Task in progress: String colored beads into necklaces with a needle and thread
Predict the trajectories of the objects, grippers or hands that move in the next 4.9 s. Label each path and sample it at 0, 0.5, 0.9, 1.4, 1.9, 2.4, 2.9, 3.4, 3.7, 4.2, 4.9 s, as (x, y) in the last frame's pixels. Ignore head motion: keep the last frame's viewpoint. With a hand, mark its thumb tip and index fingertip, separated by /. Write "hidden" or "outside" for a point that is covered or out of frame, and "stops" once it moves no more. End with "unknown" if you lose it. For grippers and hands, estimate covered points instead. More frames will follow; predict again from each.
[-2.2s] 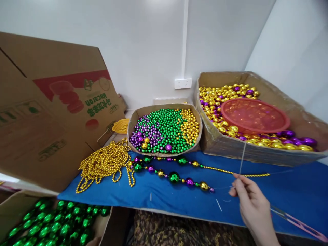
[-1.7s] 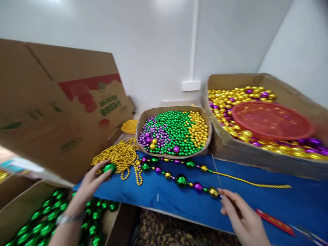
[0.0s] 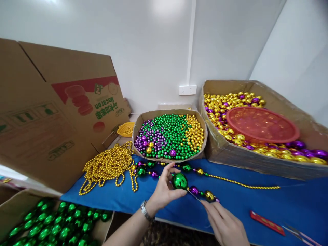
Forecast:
long beading needle: (195, 196) (200, 179) (220, 174) (214, 181) (215, 180) (230, 181) (216, 179) (207, 180) (208, 180) (208, 183) (209, 186)
large green bead: (179, 182) (213, 190) (237, 184) (235, 190) (235, 189) (240, 209) stops
small gold bead: hidden hidden hidden (205, 162) (212, 170) (223, 191) (240, 223) stops
medium purple bead: (173, 154) (173, 154) (173, 154) (173, 154) (173, 154) (173, 154) (174, 152) (190, 163) (191, 164) (194, 167) (201, 176)
left hand: (186, 192)/(175, 163) (187, 154)/(188, 149) (188, 144)/(191, 145) (201, 161)/(202, 159) (212, 172)/(208, 164) (224, 179)/(223, 179) (176, 154)/(177, 149) (189, 160)/(191, 156) (190, 160)/(193, 158) (194, 165)/(196, 161) (205, 177)/(202, 171)
right hand: (211, 211)/(201, 201) (220, 208)/(214, 199) (241, 205)/(235, 199) (238, 210)/(229, 202) (242, 209)/(235, 199) (239, 203)/(235, 187) (231, 201)/(224, 192) (228, 202)/(218, 193) (228, 203)/(218, 193) (227, 203)/(218, 194) (223, 201)/(213, 193)

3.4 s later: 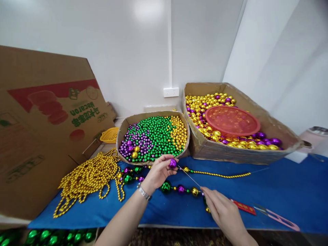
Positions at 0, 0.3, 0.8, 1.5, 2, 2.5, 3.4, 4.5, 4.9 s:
long beading needle: (190, 178) (191, 178) (192, 181) (193, 184) (196, 175) (195, 179) (226, 183) (238, 169) (275, 182)
multicolored bead necklace: (166, 187) (166, 187) (166, 187) (166, 187) (166, 187) (166, 187) (166, 187) (178, 186) (173, 184)
large green bead: (206, 201) (206, 201) (206, 201) (206, 201) (206, 201) (206, 201) (206, 201) (213, 199) (209, 199)
small gold bead: (208, 210) (208, 210) (208, 210) (208, 210) (208, 210) (208, 210) (208, 210) (223, 198) (212, 196)
medium purple bead: (173, 163) (174, 165) (177, 167) (183, 175) (192, 172) (191, 175) (220, 178) (214, 191) (204, 189)
small green bead: hidden hidden hidden hidden hidden (177, 162) (212, 172) hidden hidden
left hand: (172, 161)/(174, 157) (173, 161)/(176, 158) (177, 165)/(179, 160) (186, 175)/(185, 170) (169, 150)/(171, 151) (176, 162)/(178, 158) (216, 174)/(213, 167) (220, 180)/(221, 183) (214, 176)/(212, 179)
right hand: (208, 196)/(200, 189) (208, 196)/(200, 188) (208, 197)/(200, 189) (205, 195)/(196, 189) (210, 193)/(203, 186) (209, 194)/(201, 187) (232, 191)/(223, 184) (240, 165)/(235, 165) (293, 172)/(289, 173)

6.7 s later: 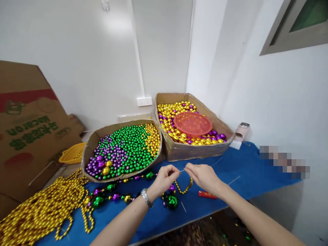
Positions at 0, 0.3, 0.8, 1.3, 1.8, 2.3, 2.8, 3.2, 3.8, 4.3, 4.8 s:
multicolored bead necklace: (137, 198) (137, 198) (132, 198) (138, 205) (119, 216) (137, 203) (119, 210) (112, 210) (114, 210) (114, 212) (117, 210)
large green bead: (172, 202) (169, 200) (168, 204) (164, 201) (154, 183) (178, 210) (163, 203) (162, 206) (165, 201) (164, 201) (163, 204)
medium purple bead: (172, 189) (171, 189) (169, 191) (167, 188) hidden hidden hidden (161, 195) hidden hidden hidden
left hand: (180, 171)/(179, 175) (181, 172)/(181, 176) (181, 174)/(179, 178) (185, 166)/(183, 168) (181, 160)/(179, 163) (195, 198)/(198, 196) (176, 177)/(175, 182) (175, 180)/(176, 180) (171, 187)/(181, 184) (172, 186)/(178, 181) (172, 190)/(178, 187)
right hand: (186, 169)/(186, 171) (183, 171)/(174, 162) (187, 173)/(190, 179) (192, 139)/(192, 146) (202, 89)/(209, 102) (138, 180)/(139, 179) (175, 188)/(175, 189) (180, 188)/(180, 194) (174, 185)/(172, 193) (181, 186)/(177, 189) (174, 197)/(171, 200)

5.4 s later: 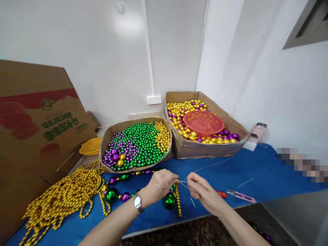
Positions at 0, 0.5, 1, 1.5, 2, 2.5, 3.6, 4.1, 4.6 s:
multicolored bead necklace: (135, 194) (135, 195) (151, 191) (149, 192) (144, 196) (131, 175) (170, 201) (174, 201) (172, 196)
large green bead: (169, 201) (168, 195) (172, 182) (169, 173) (167, 168) (151, 131) (184, 166) (181, 178) (180, 181)
medium purple bead: hidden hidden (172, 171) (172, 163) (171, 153) (158, 106) hidden (177, 172) hidden
left hand: (177, 180)/(179, 180) (165, 167)/(165, 173) (168, 168)/(167, 177) (171, 147)/(170, 155) (168, 129)/(167, 136) (153, 55)/(161, 69) (186, 153)/(188, 157) (177, 151)/(175, 159) (180, 165)/(174, 170)
right hand: (190, 178)/(191, 185) (184, 183)/(182, 185) (187, 174)/(196, 185) (195, 162)/(191, 156) (212, 126)/(200, 135) (174, 88)/(180, 97) (185, 152)/(188, 164) (185, 165)/(180, 157) (180, 162)/(175, 151)

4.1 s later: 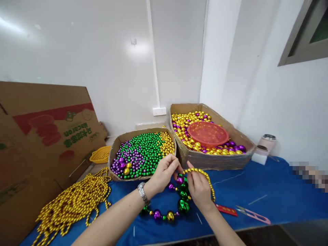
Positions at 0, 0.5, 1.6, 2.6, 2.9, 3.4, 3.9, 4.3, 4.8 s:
multicolored bead necklace: (177, 208) (176, 205) (167, 212) (167, 209) (167, 211) stops
large green bead: (184, 186) (183, 190) hidden (178, 192) (178, 192) (179, 193) (179, 193) (174, 183) (177, 181)
medium purple bead: (180, 180) hidden hidden (170, 185) (171, 184) (170, 185) (171, 184) (169, 184) (172, 180)
left hand: (179, 159)/(178, 167) (183, 173)/(177, 179) (172, 182)/(173, 189) (170, 179)/(168, 178) (169, 181)/(168, 183) (173, 190)/(175, 181) (171, 187)/(173, 182) (164, 179)/(163, 185) (155, 172)/(155, 180)
right hand: (188, 174)/(183, 166) (184, 171)/(179, 160) (176, 176)/(175, 180) (172, 176)/(173, 182) (172, 177)/(173, 182) (175, 180)/(176, 187) (174, 180)/(178, 187) (179, 180)/(181, 186) (188, 172)/(190, 181)

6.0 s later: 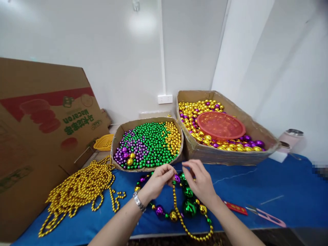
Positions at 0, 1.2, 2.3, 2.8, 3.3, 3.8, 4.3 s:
large green bead: (184, 179) (181, 179) hidden hidden (191, 194) (189, 190) (190, 184)
pink thread snips: (268, 217) (268, 217) (268, 217) (268, 217) (262, 211) (257, 206) (200, 185)
left hand: (175, 170)/(175, 174) (173, 169)/(174, 174) (169, 172)/(168, 178) (186, 177)/(191, 173) (190, 187)/(195, 182) (187, 182)/(191, 175) (191, 188)/(195, 174)
right hand: (184, 169)/(180, 164) (180, 180)/(181, 183) (177, 181)/(176, 175) (184, 162)/(183, 167) (216, 163)/(211, 164) (256, 205)/(255, 208) (201, 187)/(199, 190)

